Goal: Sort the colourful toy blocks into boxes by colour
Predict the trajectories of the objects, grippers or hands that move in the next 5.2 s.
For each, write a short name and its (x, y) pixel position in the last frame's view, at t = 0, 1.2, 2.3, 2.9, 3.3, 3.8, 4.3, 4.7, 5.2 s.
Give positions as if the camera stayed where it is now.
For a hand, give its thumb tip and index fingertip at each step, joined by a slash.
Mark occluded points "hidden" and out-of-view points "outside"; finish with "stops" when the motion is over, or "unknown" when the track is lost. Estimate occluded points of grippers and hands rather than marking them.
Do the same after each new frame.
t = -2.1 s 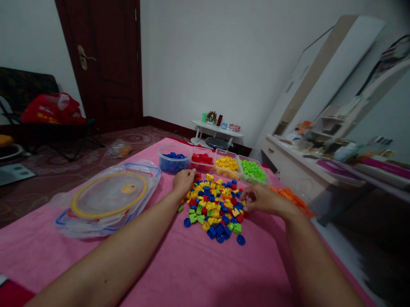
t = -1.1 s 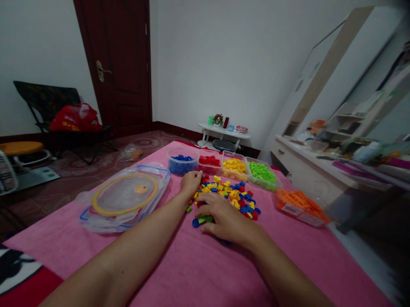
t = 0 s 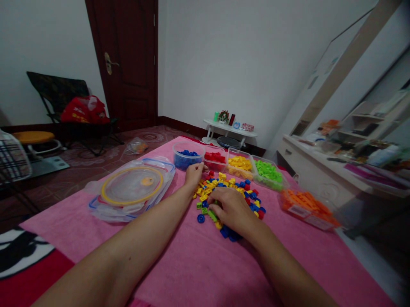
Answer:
left hand: (204, 162)/(207, 168) (204, 163)/(208, 169) (204, 164)/(208, 169) (204, 164)/(208, 170) (206, 164)/(209, 171) (206, 165)/(209, 171) (205, 164)/(209, 171) (214, 175)/(214, 172) (211, 176)/(216, 172)
right hand: (211, 207)/(208, 208) (202, 207)/(195, 207) (202, 210)/(193, 208) (196, 209)/(189, 208) (249, 170)/(248, 169) (233, 155)/(233, 150) (218, 148)/(217, 141) (247, 168)/(244, 166) (246, 188)/(245, 185)

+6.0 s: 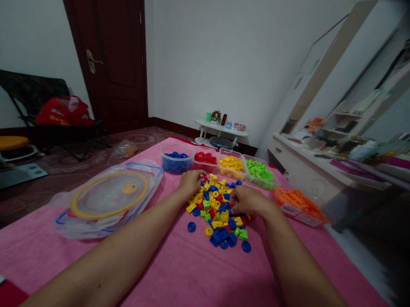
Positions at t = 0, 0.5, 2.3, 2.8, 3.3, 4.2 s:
handful of blue blocks: hidden hidden hidden hidden (235, 185) (225, 181)
left hand: (203, 179)/(206, 175) (217, 172)/(220, 167) (218, 149)/(217, 142) (232, 204)/(231, 198) (233, 194)/(229, 192) (230, 169)/(235, 176)
right hand: (238, 212)/(235, 209) (234, 184)/(235, 183) (257, 165)/(253, 165) (249, 199)/(243, 192) (247, 195)/(243, 192) (238, 172)/(235, 169)

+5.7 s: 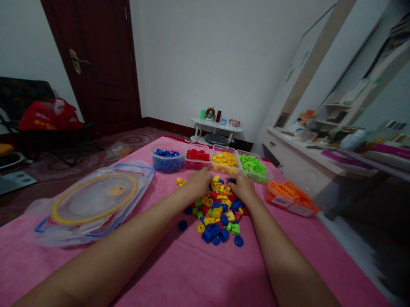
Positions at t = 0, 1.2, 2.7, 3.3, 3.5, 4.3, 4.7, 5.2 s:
left hand: (207, 189)/(211, 187) (212, 182)/(213, 181) (214, 162)/(218, 172) (185, 135)/(183, 136) (176, 143)/(173, 141) (198, 183)/(202, 181) (199, 176)/(200, 178) (205, 171)/(205, 170)
right hand: (230, 183)/(227, 179) (224, 184)/(221, 179) (210, 170)/(210, 163) (224, 161)/(221, 162) (228, 160)/(225, 160) (221, 193)/(217, 190) (223, 179)/(219, 181) (217, 180)/(216, 177)

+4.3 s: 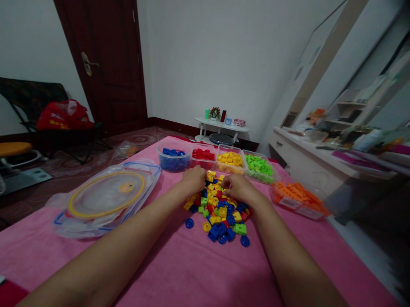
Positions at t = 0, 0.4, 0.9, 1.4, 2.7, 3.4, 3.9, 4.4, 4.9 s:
small bunch of yellow blocks: hidden (212, 175) (214, 175) (217, 172) (228, 154) hidden hidden hidden hidden
left hand: (204, 183)/(208, 181) (205, 175)/(206, 178) (211, 171)/(211, 170) (216, 168)/(213, 170) (197, 169)/(199, 175) (198, 170)/(199, 175) (186, 157)/(195, 166) (184, 157)/(193, 164) (191, 160)/(197, 167)
right hand: (227, 193)/(223, 190) (229, 179)/(225, 181) (223, 180)/(222, 177) (211, 177)/(210, 168) (227, 151)/(229, 154) (226, 151)/(225, 151) (199, 186)/(194, 182) (202, 196)/(198, 196) (220, 184)/(214, 183)

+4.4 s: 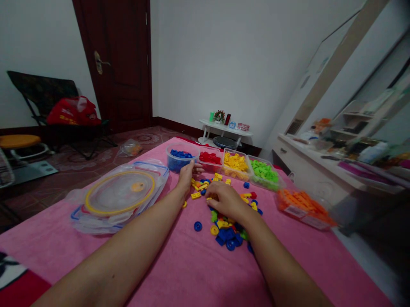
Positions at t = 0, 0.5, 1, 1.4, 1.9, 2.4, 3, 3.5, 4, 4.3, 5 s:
handful of yellow blocks: hidden hidden hidden hidden (221, 180) (215, 179) (218, 178) (220, 178) (223, 182) (224, 182) (206, 162)
left hand: (194, 160)/(201, 167) (200, 163)/(205, 170) (201, 161)/(209, 171) (217, 160)/(226, 171) (218, 194)/(217, 193) (218, 173)/(216, 178) (205, 199)/(210, 199) (221, 187)/(216, 188) (225, 177)/(229, 180) (222, 167)/(231, 178) (207, 153)/(210, 155)
right hand: (210, 200)/(206, 199) (228, 189)/(222, 187) (215, 191)/(208, 187) (237, 184)/(232, 183) (233, 200)/(227, 193) (228, 199)/(224, 193) (231, 194)/(228, 189) (234, 183)/(234, 177) (228, 176)/(230, 170) (229, 175)/(231, 169) (214, 180)/(212, 181)

